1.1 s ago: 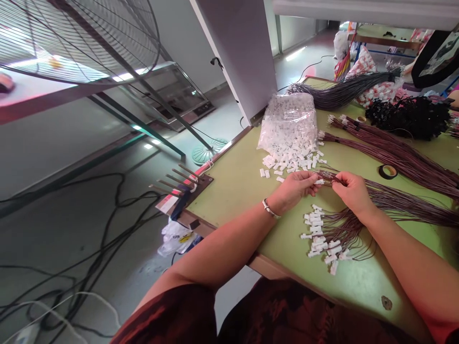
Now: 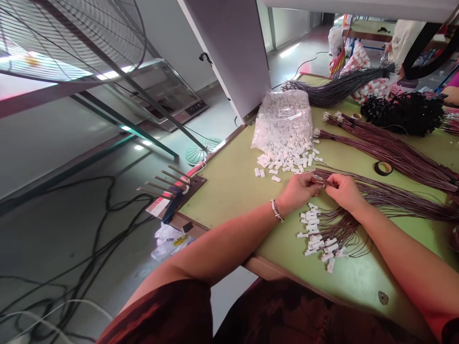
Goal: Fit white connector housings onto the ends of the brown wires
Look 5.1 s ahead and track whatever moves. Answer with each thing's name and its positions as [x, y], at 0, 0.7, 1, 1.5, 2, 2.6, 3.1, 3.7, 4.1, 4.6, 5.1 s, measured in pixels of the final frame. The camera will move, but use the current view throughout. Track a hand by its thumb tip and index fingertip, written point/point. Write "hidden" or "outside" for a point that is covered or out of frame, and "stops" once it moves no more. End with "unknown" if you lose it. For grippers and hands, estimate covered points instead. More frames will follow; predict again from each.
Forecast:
white connector housing: [322, 186] [316, 208] [316, 208] [316, 208] [316, 208] [316, 208] [316, 208] [316, 208] hidden hidden hidden
white connector housing: [276, 179] [279, 179] [294, 175] [310, 183] [311, 184] [315, 181] [315, 181] [317, 186] [312, 202] stops
left hand: [323, 188]/[321, 188] [274, 181]/[281, 181] [294, 181]/[298, 176] [313, 183]/[313, 183] [312, 179]/[312, 181] [316, 181]/[314, 180] [317, 179]/[312, 182] [321, 187]/[315, 188] [315, 181]/[311, 183] [320, 184]/[315, 185] [321, 186]/[316, 188]

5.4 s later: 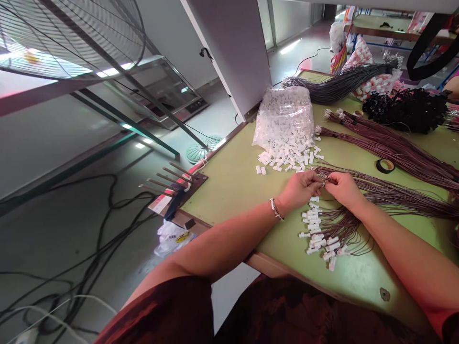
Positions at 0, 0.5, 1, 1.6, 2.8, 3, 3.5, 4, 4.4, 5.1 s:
white connector housing: [321, 184] [319, 183] [311, 175] [316, 180] [321, 183] [321, 183] [321, 183] [318, 190] [310, 200] [310, 200]
left hand: [321, 184]/[320, 187] [319, 185]/[321, 188] [312, 175]/[308, 177] [318, 179]/[313, 180] [325, 183]/[321, 184] [324, 183]/[320, 184] [323, 183]/[319, 183] [321, 193]/[318, 193] [302, 178]/[305, 179] [305, 173]/[306, 175]
right hand: [325, 185]/[330, 189] [323, 183]/[327, 187] [328, 181]/[330, 184] [327, 183]/[331, 188] [326, 184]/[328, 187] [326, 183]/[328, 188] [327, 183]/[329, 187] [325, 185]/[327, 190] [324, 179]/[325, 178] [323, 180]/[326, 183]

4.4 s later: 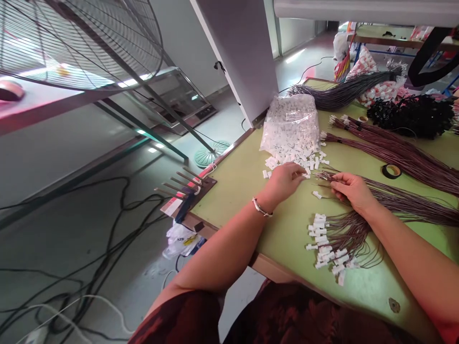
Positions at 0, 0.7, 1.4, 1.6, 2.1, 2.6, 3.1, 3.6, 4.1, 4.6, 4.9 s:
white connector housing: [306, 175] [312, 178] [317, 183] [319, 191] [320, 189] [321, 190] [319, 189] [322, 185] [316, 180] [318, 181] [325, 185]
left hand: [309, 183]/[312, 184] [311, 178]/[312, 180] [320, 187]/[319, 185] [324, 188]/[320, 186] [324, 185]/[319, 184] [325, 186]/[321, 186] [322, 185]/[321, 186] [320, 181]/[320, 181] [312, 179]/[315, 177] [322, 185]/[322, 180] [325, 189]/[324, 188]
right hand: [330, 184]/[331, 183] [329, 185]/[332, 188] [329, 188]/[330, 192] [330, 185]/[331, 193] [328, 185]/[331, 193] [328, 186]/[328, 193] [325, 187]/[326, 188] [333, 181]/[336, 187] [333, 184]/[334, 188] [334, 184]/[334, 185] [332, 190]/[329, 189]

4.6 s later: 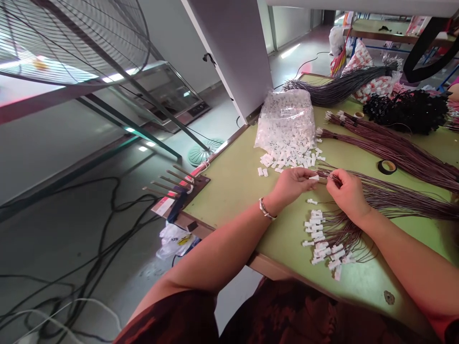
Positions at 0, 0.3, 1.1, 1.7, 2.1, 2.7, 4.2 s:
white connector housing: [314, 178] [321, 182] [320, 184] [310, 206] stops
white connector housing: hidden hidden hidden [287, 165] [298, 172] [318, 182] [318, 187]
left hand: [317, 182]/[317, 177] [321, 186]/[319, 185] [322, 188]/[319, 188] [292, 171]/[299, 173] [295, 174]/[300, 176] [319, 183]/[318, 182] [320, 190]/[322, 191]
right hand: [330, 180]/[329, 182] [328, 187]/[325, 186] [326, 189]/[327, 191] [324, 182]/[325, 181] [326, 183]/[327, 185] [328, 183]/[331, 187] [326, 189]/[326, 190]

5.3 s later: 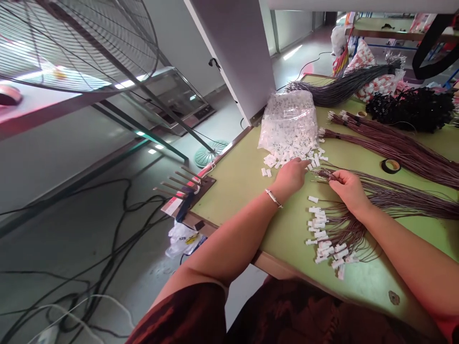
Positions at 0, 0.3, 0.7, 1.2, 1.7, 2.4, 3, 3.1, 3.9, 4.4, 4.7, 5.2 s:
white connector housing: [308, 165] [311, 173] [320, 186] [320, 186] [317, 178] [318, 179] [322, 180] [322, 180] [327, 180] [325, 182] [324, 212] [313, 202]
left hand: [305, 170]/[311, 166] [311, 174]/[311, 175] [327, 184]/[322, 185] [322, 180]/[320, 181] [316, 176]/[315, 175] [319, 181]/[316, 179] [321, 182]/[315, 185] [321, 183]/[316, 187] [328, 183]/[324, 178] [325, 181]/[321, 181] [325, 211]/[325, 212] [287, 173]/[292, 176]

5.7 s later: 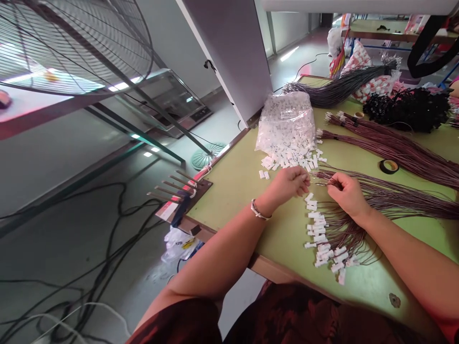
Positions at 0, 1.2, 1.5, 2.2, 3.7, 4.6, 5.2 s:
white connector housing: [308, 187] [312, 183] [316, 181] [319, 182] [313, 202] stops
white connector housing: hidden hidden hidden hidden [292, 171] [316, 182] [322, 184]
left hand: [305, 176]/[307, 182] [315, 179]/[314, 177] [315, 183]/[314, 176] [320, 187]/[321, 177] [297, 175]/[295, 172] [320, 185]/[317, 183] [320, 185]/[318, 190]

